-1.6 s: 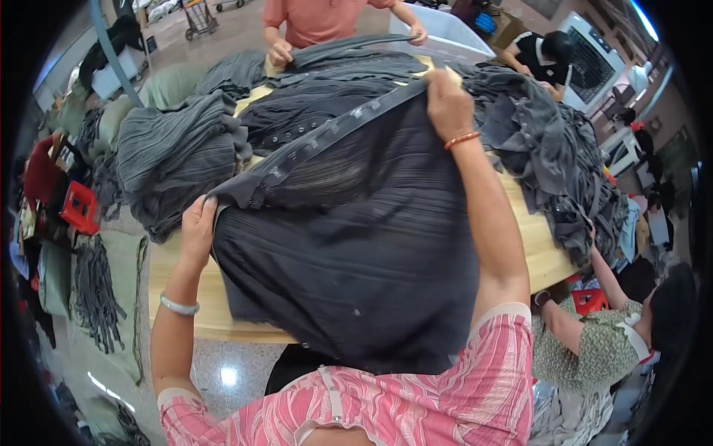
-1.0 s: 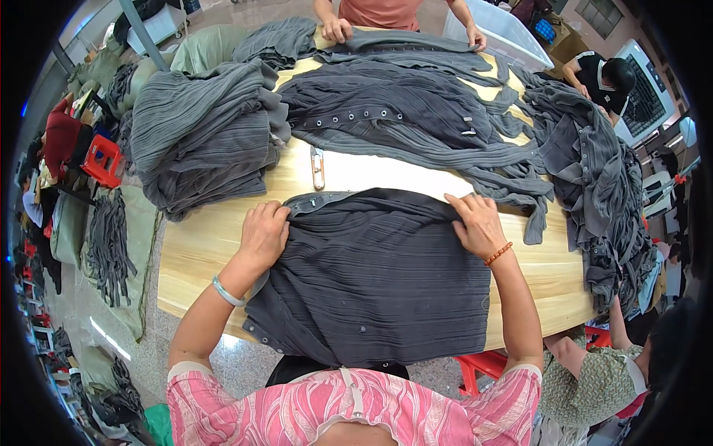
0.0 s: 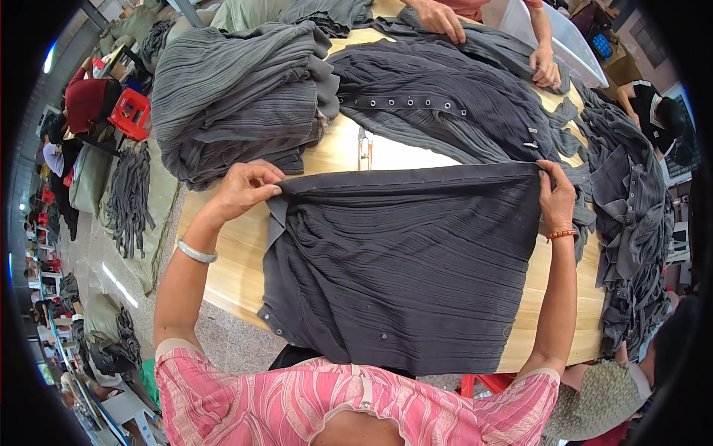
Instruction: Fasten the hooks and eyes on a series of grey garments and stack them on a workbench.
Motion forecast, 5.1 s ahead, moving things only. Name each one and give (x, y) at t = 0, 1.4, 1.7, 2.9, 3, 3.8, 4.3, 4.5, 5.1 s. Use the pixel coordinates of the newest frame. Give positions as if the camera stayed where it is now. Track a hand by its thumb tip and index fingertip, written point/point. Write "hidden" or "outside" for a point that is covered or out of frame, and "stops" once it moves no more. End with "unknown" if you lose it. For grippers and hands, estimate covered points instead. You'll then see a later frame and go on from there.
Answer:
grey ribbed hook-and-eye cardigan: (399, 268) (401, 300) (392, 315) (345, 332) (344, 333) (352, 304) (371, 278) (375, 280) (394, 293)
left hand: (277, 190)/(278, 187) (314, 234)/(319, 227) (286, 259)/(293, 253) (308, 330)/(313, 312) (311, 323)/(315, 301) (294, 213)/(294, 208) (310, 165)/(307, 158) (315, 237)/(310, 209) (302, 272)/(314, 257)
right hand: (544, 171)/(542, 161) (504, 265)/(511, 256) (495, 359)/(496, 351) (381, 323)/(385, 315) (377, 325)/(382, 317) (440, 354)/(430, 334) (599, 161)/(610, 133) (533, 236)/(545, 217) (536, 266)/(542, 254)

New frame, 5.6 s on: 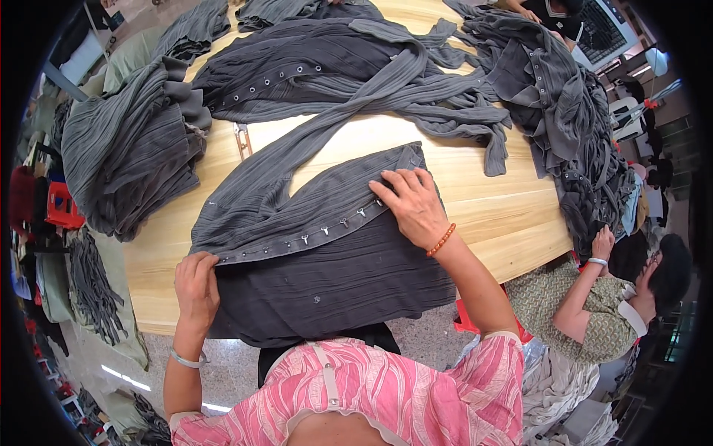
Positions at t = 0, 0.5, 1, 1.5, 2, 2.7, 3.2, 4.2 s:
grey ribbed hook-and-eye cardigan: (323, 245) (320, 245) (329, 238) (322, 259) (334, 256) (335, 225) (344, 236) (333, 244)
left hand: (211, 268)/(214, 258) (196, 274)/(198, 258) (202, 271)/(206, 253) (202, 290)/(204, 279) (295, 224)/(299, 187) (273, 155)/(277, 131) (219, 298)/(223, 308) (225, 346)/(237, 343)
right hand: (397, 199)/(378, 182) (442, 181)/(435, 177) (412, 176)/(399, 161) (468, 238)/(458, 231) (404, 207)/(401, 184) (401, 137)/(401, 120) (510, 249)/(510, 247) (464, 327)/(456, 324)

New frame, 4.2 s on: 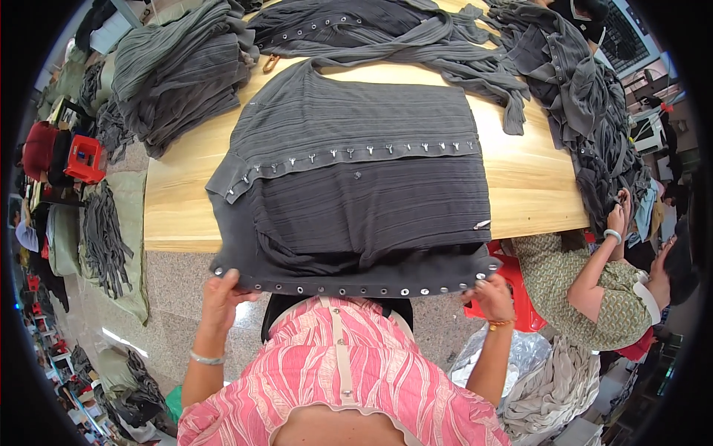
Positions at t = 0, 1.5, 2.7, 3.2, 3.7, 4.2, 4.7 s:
grey ribbed hook-and-eye cardigan: (356, 178) (364, 175) (341, 171) (336, 159) (334, 159) (338, 159) (342, 162)
left hand: (231, 266)/(244, 267) (219, 212)/(219, 210) (239, 205)/(232, 199) (244, 226)/(239, 217) (238, 225)/(238, 221) (237, 211)/(234, 203) (234, 214)/(234, 208)
right hand: (481, 280)/(473, 276) (473, 182)/(475, 167) (484, 145)/(483, 135) (253, 219)/(242, 205) (248, 217)/(247, 210) (248, 210)/(247, 204) (247, 207)/(252, 207)

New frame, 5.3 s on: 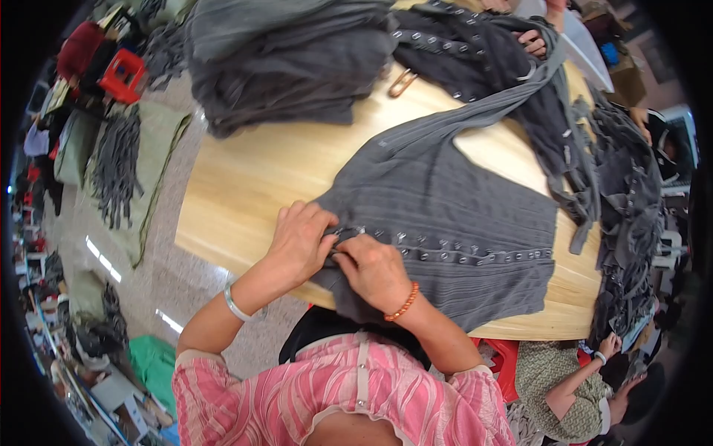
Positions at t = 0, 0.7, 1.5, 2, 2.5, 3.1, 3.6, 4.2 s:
grey ribbed hook-and-eye cardigan: (435, 234) (452, 234) (448, 236) (445, 236) (444, 237) (453, 238) stops
left hand: (329, 237)/(331, 225) (318, 236)/(319, 234) (325, 229)/(322, 229) (327, 238)/(328, 234) (317, 239)/(317, 236) (316, 245)/(310, 231) (313, 243)/(306, 227) (319, 237)/(314, 223)
right hand: (338, 256)/(345, 251) (331, 239)/(337, 239) (342, 241)/(345, 238) (343, 241)/(348, 238) (335, 241)/(340, 240) (537, 119)/(545, 98) (545, 95)/(544, 79) (586, 99)/(593, 100)

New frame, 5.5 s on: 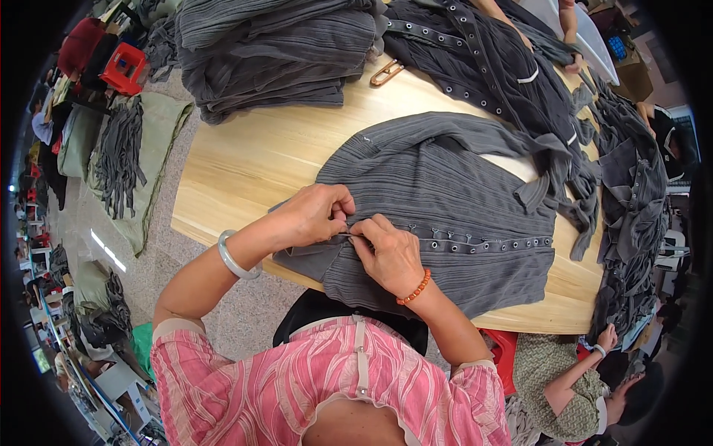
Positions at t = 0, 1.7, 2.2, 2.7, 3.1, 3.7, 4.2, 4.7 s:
grey ribbed hook-and-eye cardigan: (429, 223) (436, 224) (433, 225) (451, 226) (448, 228) (442, 230) (444, 233) (451, 230)
left hand: (342, 224)/(344, 216) (361, 226)/(357, 226) (355, 228)/(352, 224) (369, 232)/(370, 231) (361, 233)/(361, 232) (394, 240)/(399, 231) (394, 240)/(393, 240) (421, 238)/(426, 236)
right hand: (356, 238)/(358, 233) (370, 236)/(375, 233) (389, 254)/(390, 246) (382, 243)/(387, 239) (378, 245)/(385, 241) (407, 254)/(412, 250) (403, 250)/(413, 248) (432, 255)/(436, 251)

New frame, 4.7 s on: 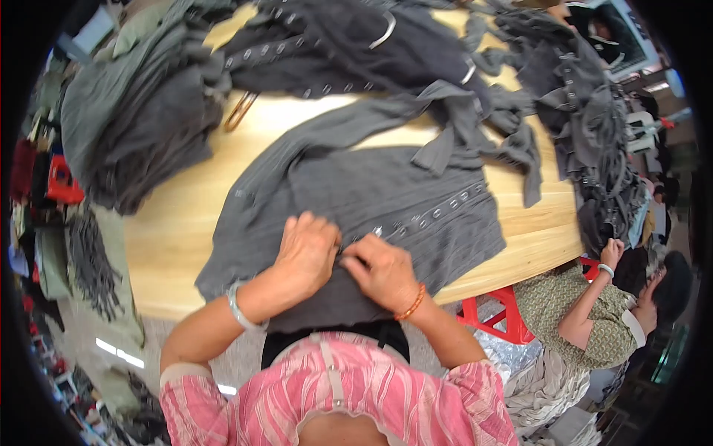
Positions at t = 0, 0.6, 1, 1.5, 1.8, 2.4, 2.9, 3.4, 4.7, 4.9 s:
grey ribbed hook-and-eye cardigan: (356, 229) (366, 212) (371, 213) (364, 234) (345, 245) (352, 246) (359, 244) (358, 242) (367, 243) (368, 242)
left hand: (331, 248)/(333, 245) (319, 248)/(318, 245) (317, 248)/(315, 244) (324, 252)/(317, 258) (331, 248)/(329, 247) (328, 257)/(327, 255) (351, 254)/(352, 247) (353, 252)/(351, 250) (370, 248)/(372, 242) (371, 250)/(370, 246)
right hand: (347, 261)/(350, 255) (329, 259)/(339, 254) (327, 258)/(335, 251) (326, 263)/(339, 260) (350, 268)/(354, 261) (352, 268)/(361, 262) (370, 267)/(371, 259) (363, 261)/(370, 256) (386, 261)/(390, 255) (382, 259)/(387, 253)

